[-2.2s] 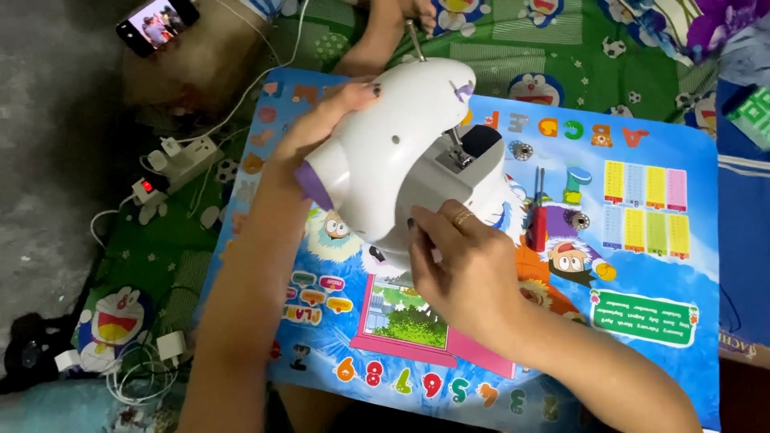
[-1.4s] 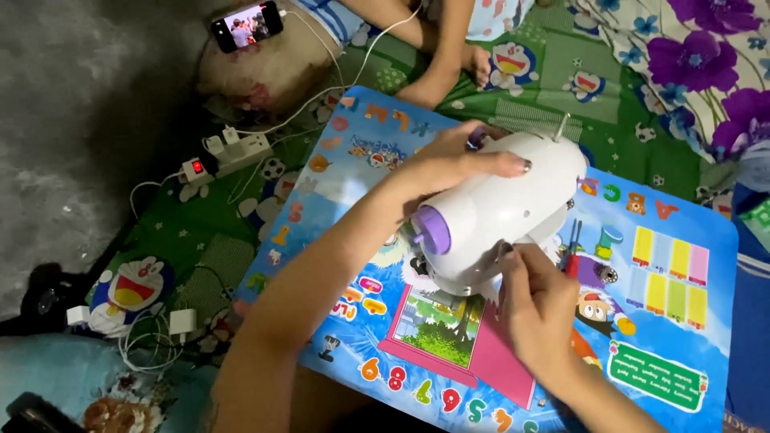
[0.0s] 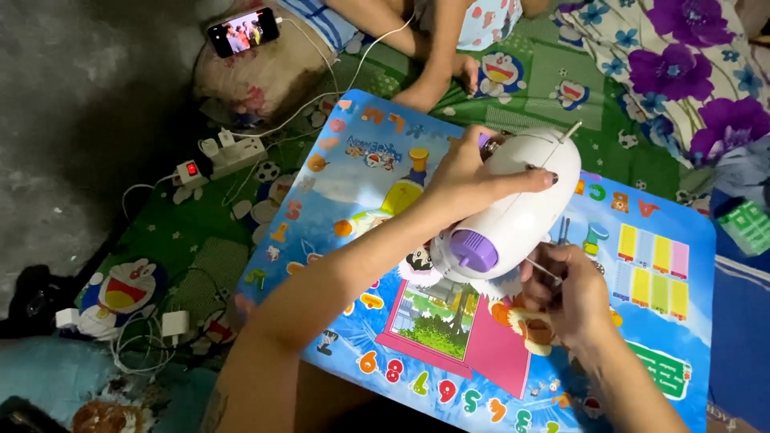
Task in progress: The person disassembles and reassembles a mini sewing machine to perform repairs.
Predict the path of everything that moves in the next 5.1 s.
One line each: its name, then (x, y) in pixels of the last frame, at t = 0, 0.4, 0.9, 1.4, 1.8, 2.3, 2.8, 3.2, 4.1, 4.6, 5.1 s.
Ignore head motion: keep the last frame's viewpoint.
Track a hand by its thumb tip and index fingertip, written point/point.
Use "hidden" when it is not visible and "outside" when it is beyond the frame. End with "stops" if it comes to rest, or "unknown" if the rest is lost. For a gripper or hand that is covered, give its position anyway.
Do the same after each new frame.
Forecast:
small metal screwdriver: (547, 273) (553, 288) (555, 279) (555, 274) (556, 276) (546, 277) (555, 278) stops
left hand: (557, 181)/(508, 147) (542, 189)/(502, 148) (547, 193)/(507, 151) (546, 191)/(507, 150) (546, 195)/(507, 153) (546, 196)/(505, 152) (550, 196)/(507, 155) stops
right hand: (552, 245)/(527, 274) (533, 268)/(517, 279) (535, 283)/(526, 279) (532, 279)/(525, 273) (546, 277)/(530, 278) (539, 282)/(531, 273) (539, 278)/(522, 282) (542, 282)/(532, 272) (534, 279)/(530, 275) (542, 285)/(531, 281) (534, 281)/(540, 283)

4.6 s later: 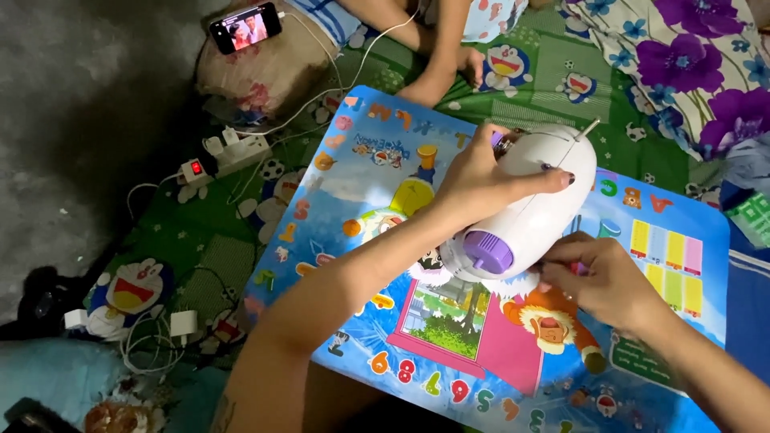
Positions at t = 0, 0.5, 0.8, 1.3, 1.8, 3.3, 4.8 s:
white and purple mini sewing machine: (522, 204) (520, 205) (517, 207) (462, 183) (456, 183) (491, 182) (477, 189)
small metal screwdriver: (565, 267) (561, 268) (554, 274) (515, 267) (500, 260) (541, 273) (515, 269)
left hand: (560, 186)/(511, 145) (558, 187)/(511, 145) (563, 181)/(518, 142) (445, 124)/(453, 123) (439, 129)/(460, 117) (530, 185)/(493, 122) (453, 138)/(484, 110)
right hand: (546, 275)/(534, 272) (538, 272)/(544, 274) (525, 267)/(538, 266) (519, 283)/(516, 274) (503, 271)/(501, 263) (530, 271)/(530, 267) (524, 279)/(526, 267)

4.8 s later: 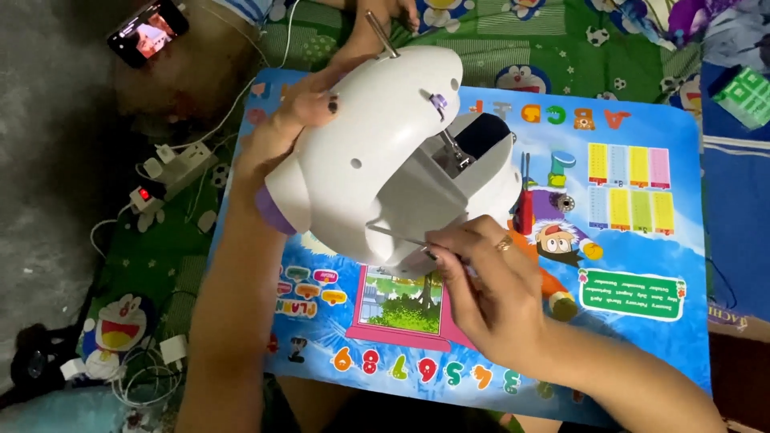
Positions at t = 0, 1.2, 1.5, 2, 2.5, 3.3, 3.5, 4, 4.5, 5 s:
white and purple mini sewing machine: (383, 159) (395, 148) (392, 147) (399, 147) (402, 152) (390, 154) (373, 151) (373, 151) (373, 151) (399, 147)
small metal screwdriver: (423, 244) (437, 221) (440, 214) (432, 233) (449, 221) (450, 214) (448, 214) (444, 215) (446, 204) (443, 214)
left hand: (335, 110)/(373, 64) (374, 115)/(365, 73) (374, 115)/(364, 73) (401, 113)/(373, 71) (414, 119)/(376, 71) (381, 94)/(289, 25) (349, 319)/(333, 260) outside/(378, 409) (409, 153)/(361, 51) (361, 155)/(365, 146)
right hand: (437, 253)/(433, 240) (435, 218)/(422, 234) (431, 214)/(419, 226) (417, 216)/(411, 218) (428, 215)/(427, 214) (437, 221)/(427, 208) (439, 226)/(427, 207) (434, 222)/(430, 218) (428, 214)/(428, 219) (422, 216)/(426, 215)

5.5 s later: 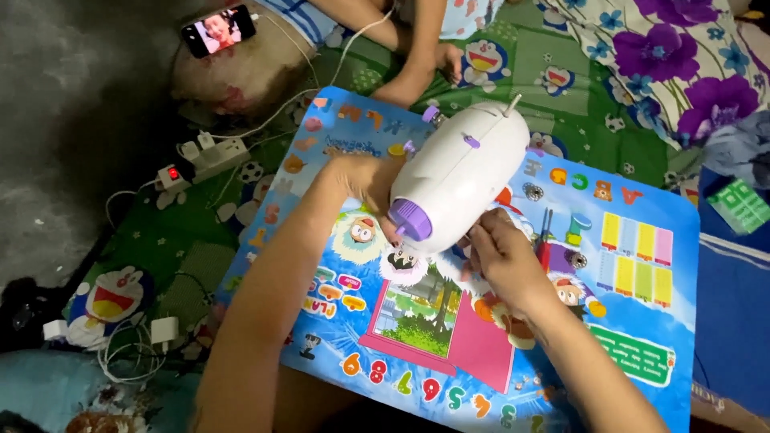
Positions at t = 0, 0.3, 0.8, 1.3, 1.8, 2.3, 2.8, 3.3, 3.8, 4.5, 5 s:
white and purple mini sewing machine: (460, 176) (459, 173) (423, 194) (423, 168) (416, 168) (434, 170) (448, 178) (428, 159) (427, 149) (456, 167) (447, 173)
small metal screwdriver: (521, 245) (543, 246) (583, 249) (493, 291) (499, 256) (519, 268) (518, 260) (479, 241) (483, 202) (490, 216) (489, 220)
left hand: (390, 241)/(414, 216) (391, 236)/(411, 205) (411, 271)/(407, 239) (374, 244)/(391, 176) (348, 206)/(394, 168) (347, 163)/(389, 85) (420, 218)/(466, 118) (392, 202)/(450, 101) (385, 173)/(440, 87) (435, 210)/(469, 115) (445, 210)/(458, 110)
right hand: (470, 231)/(459, 263) (467, 223)/(474, 228) (592, 251)/(592, 248) (486, 290)/(489, 275) (500, 255)/(488, 251) (504, 288)/(507, 267) (512, 266)/(493, 249) (478, 249)/(463, 229) (479, 213)/(472, 200) (490, 225)/(487, 216) (490, 232)/(490, 225)

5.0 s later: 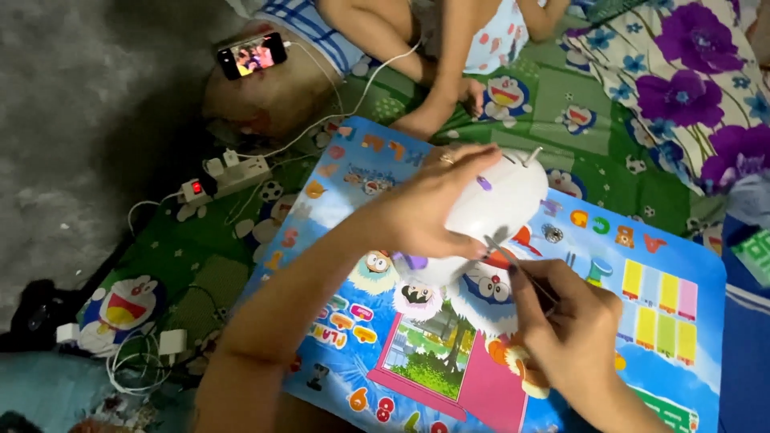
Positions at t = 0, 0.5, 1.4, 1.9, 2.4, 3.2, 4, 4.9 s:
white and purple mini sewing machine: (479, 214) (469, 225) (472, 230) (472, 229) (472, 233) (477, 237) (475, 242) (480, 247)
small metal screwdriver: (520, 267) (515, 265) (525, 257) (524, 250) (521, 254) (532, 262) (531, 267) (538, 265)
left hand: (475, 251)/(495, 153) (497, 226)/(520, 173) (510, 206)/(509, 174) (510, 204)/(510, 173) (512, 201)/(515, 177) (524, 194)/(525, 174) (524, 213)/(520, 187) (527, 210)/(528, 184)
right hand: (521, 280)/(520, 272) (508, 266)/(504, 260) (513, 256)/(514, 257) (521, 253)/(519, 254) (532, 252)/(527, 262) (540, 270)/(523, 277) (526, 269)/(523, 261) (538, 269)/(534, 275)

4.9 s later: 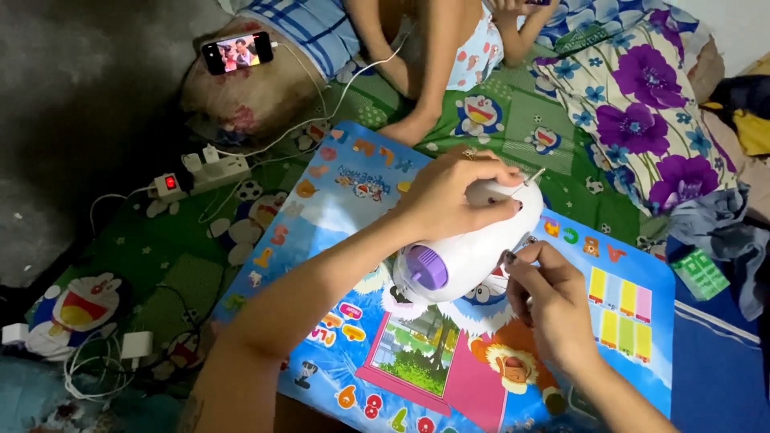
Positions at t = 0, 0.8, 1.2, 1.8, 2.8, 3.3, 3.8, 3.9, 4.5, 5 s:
white and purple mini sewing machine: (469, 243) (476, 244) (464, 249) (469, 250) (472, 252) (474, 253) (472, 254) (474, 257) (464, 273) (474, 248)
small metal screwdriver: (517, 262) (537, 271) (514, 273) (522, 271) (532, 274) (539, 275) (546, 276) (550, 285) (512, 308) hidden
left hand: (512, 209)/(513, 186) (522, 210)/(521, 187) (514, 217)/(517, 201) (515, 213)/(518, 196) (522, 214)/(524, 196) (523, 214)/(524, 198) (524, 222)/(522, 200) (525, 226)/(521, 204) (525, 244)/(520, 217) (428, 382)/(494, 362)
right hand: (517, 266)/(514, 271) (555, 254)/(549, 282) (520, 287)/(529, 288) (520, 276)/(515, 284) (535, 272)/(518, 280) (540, 264)/(524, 266) (538, 284)/(532, 272) (538, 291)/(535, 273) (504, 301)/(509, 286) (493, 353)/(495, 296)

